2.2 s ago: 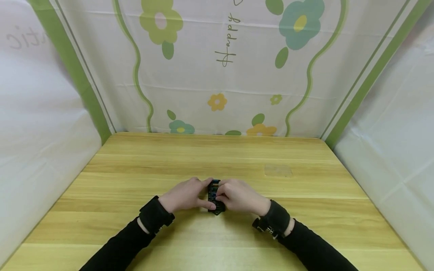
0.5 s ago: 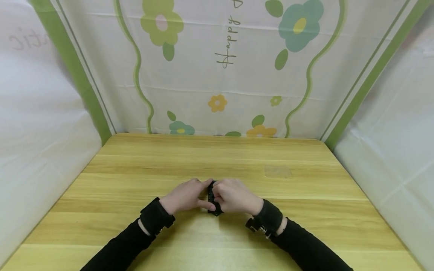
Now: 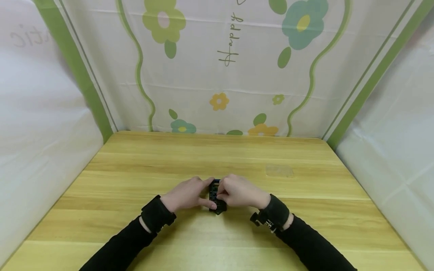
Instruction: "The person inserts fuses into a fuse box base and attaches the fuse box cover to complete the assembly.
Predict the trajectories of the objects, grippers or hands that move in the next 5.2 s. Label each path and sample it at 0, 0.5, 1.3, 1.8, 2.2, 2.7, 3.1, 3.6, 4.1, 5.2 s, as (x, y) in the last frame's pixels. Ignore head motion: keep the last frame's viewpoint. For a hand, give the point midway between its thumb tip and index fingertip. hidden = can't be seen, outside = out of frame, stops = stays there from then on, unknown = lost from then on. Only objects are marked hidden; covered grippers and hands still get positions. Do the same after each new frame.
right hand: (219, 202) (223, 198) (224, 199) (219, 201) (222, 199) (223, 199) (221, 199) (219, 202) (224, 195) (250, 189)

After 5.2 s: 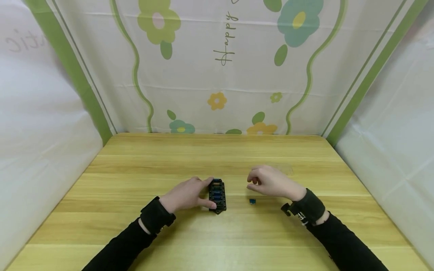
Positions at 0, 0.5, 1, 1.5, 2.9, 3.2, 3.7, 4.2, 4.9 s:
right hand: (248, 188) (251, 189) (252, 194) (253, 201) (253, 203) (254, 204) (253, 202) stops

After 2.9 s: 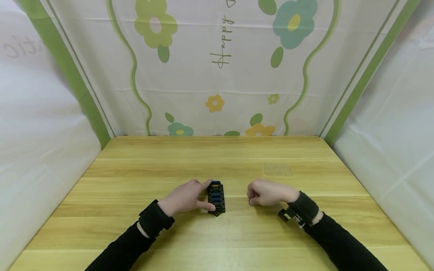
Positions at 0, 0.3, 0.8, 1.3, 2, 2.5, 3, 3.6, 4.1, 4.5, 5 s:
small blue blade fuse: (251, 202) (252, 204) (249, 203) (246, 201) (246, 200) (245, 199) (241, 192) (239, 190) (235, 192) (227, 194) (219, 197)
right hand: (251, 205) (252, 205) (251, 203) (249, 202) (249, 202) (247, 202) (241, 195) (239, 192) (235, 193) (227, 195) (218, 200)

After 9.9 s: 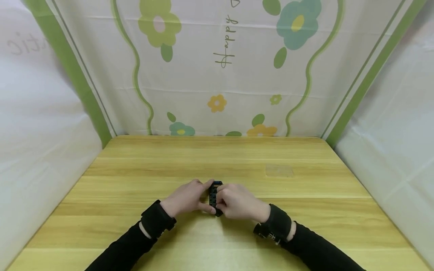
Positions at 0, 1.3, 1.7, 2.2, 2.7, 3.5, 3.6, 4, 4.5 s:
right hand: (220, 209) (221, 207) (219, 205) (235, 175) (257, 160) (275, 170) stops

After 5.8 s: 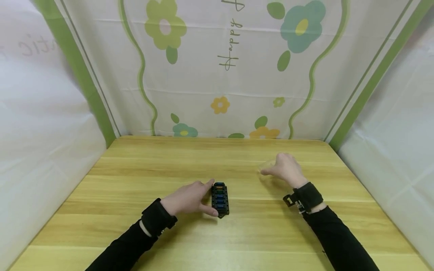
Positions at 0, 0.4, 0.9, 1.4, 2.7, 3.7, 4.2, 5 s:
clear plastic fuse box cover: (269, 167) (264, 167) (257, 170) (241, 174) (221, 188) (220, 193) stops
left hand: (216, 197) (215, 186) (217, 180) (218, 180) (221, 191) (219, 194) stops
right hand: (271, 173) (265, 164) (256, 166) (242, 174) (223, 190) (221, 193) stops

